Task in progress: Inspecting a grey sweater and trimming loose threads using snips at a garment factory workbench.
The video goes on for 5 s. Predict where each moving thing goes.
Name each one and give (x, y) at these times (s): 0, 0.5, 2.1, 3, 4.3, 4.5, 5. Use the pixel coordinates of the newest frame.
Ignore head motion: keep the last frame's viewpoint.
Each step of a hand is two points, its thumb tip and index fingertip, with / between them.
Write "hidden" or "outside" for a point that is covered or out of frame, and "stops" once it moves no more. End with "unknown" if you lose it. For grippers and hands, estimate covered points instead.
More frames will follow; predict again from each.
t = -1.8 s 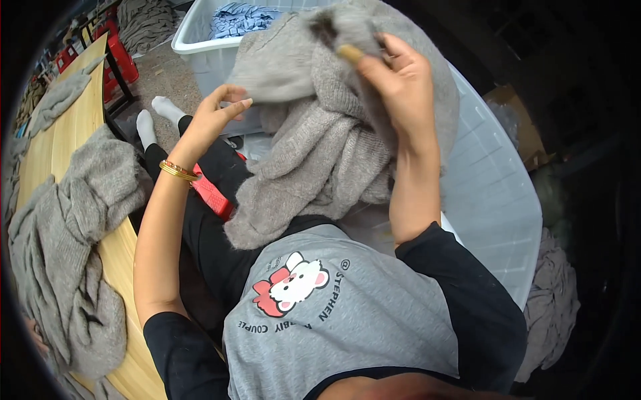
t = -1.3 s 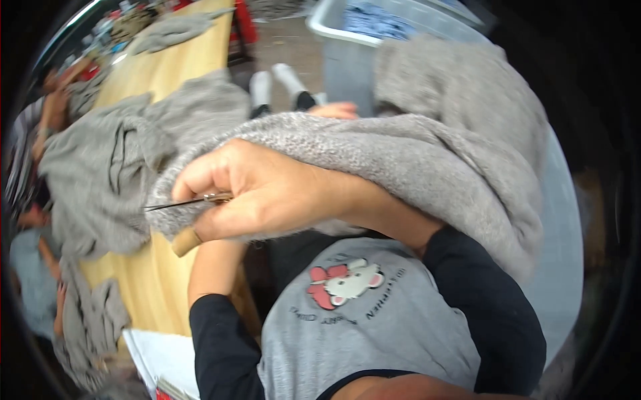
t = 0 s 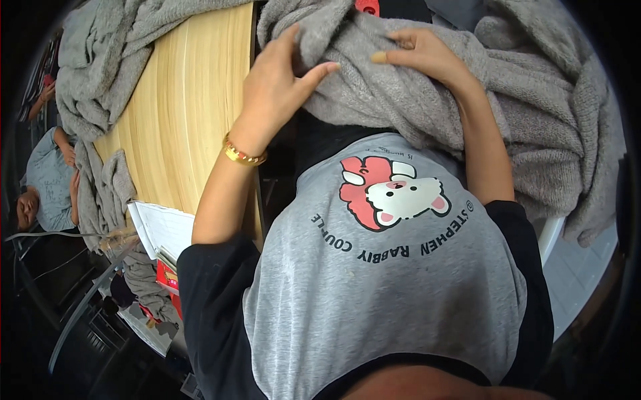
grey knit sweater with jeweled buttons: (386, 80) (435, 68) (424, 48) (392, 46) (378, 43) (379, 48) (377, 51)
black thread snips: hidden hidden hidden outside outside outside (392, 2)
left hand: (319, 59)/(294, 29) (336, 31)/(347, 19) outside outside outside outside outside

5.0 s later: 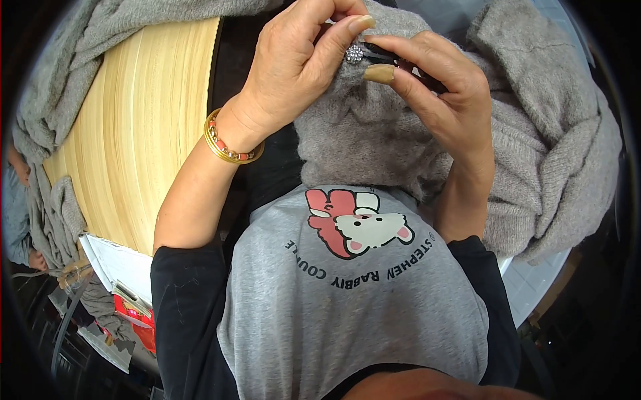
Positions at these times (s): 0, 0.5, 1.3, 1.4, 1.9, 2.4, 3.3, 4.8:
grey knit sweater with jeweled buttons: (366, 122) (363, 123) (360, 125) (360, 125) (364, 115) (381, 108) (367, 114) (360, 120)
black thread snips: (395, 59) (389, 63) (383, 64) (383, 63) (415, 47) (464, 59) (397, 58) (408, 71)
left hand: (366, 17)/(360, 21) (368, 20)/(362, 27) (367, 24)/(363, 31) (366, 20)/(363, 29) (351, 9)/(364, 22) (362, 33)/(376, 36) (366, 25)/(371, 19) (359, 14)/(367, 14)
right hand: (388, 72)/(373, 39) (393, 72)/(374, 42) (388, 73)/(368, 42) (390, 72)/(372, 44) (386, 59)/(386, 57) (440, 58)/(438, 58) (392, 73)/(383, 40) (376, 73)/(375, 32)

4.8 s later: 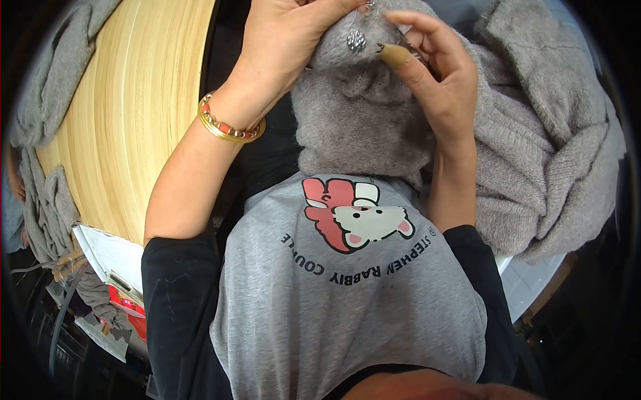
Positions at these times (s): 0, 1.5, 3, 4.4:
grey knit sweater with jeweled buttons: (363, 105) (401, 100) (395, 109) (373, 105)
black thread snips: (417, 56) (512, 68) (508, 98) (419, 43)
left hand: outside (396, 66)/(415, 35) (402, 55)/(402, 48) (375, 6)/(376, 5)
right hand: (383, 56)/(383, 13) (489, 58)/(485, 54) (481, 86)/(479, 73) (420, 53)/(412, 25)

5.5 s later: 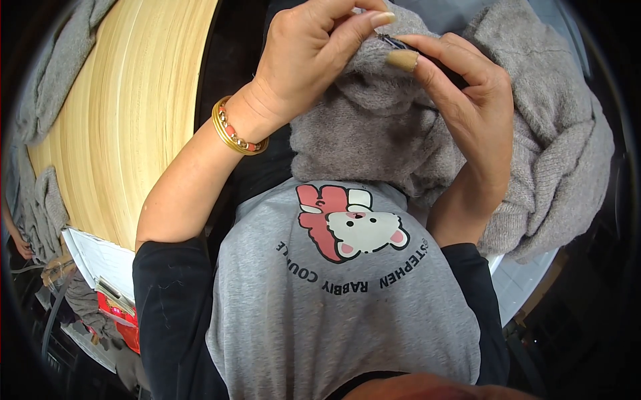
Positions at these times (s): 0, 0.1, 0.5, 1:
grey knit sweater with jeweled buttons: (366, 115) (362, 114) (378, 110) (381, 111)
black thread snips: (413, 51) (422, 53) (476, 68) (474, 70)
left hand: (383, 22)/(384, 16) (375, 16)/(374, 17) (358, 16)/(366, 33) (364, 47)/(367, 43)
right hand: (411, 62)/(404, 41) (406, 63)/(400, 41) (448, 70)/(443, 55) (453, 69)/(448, 60)

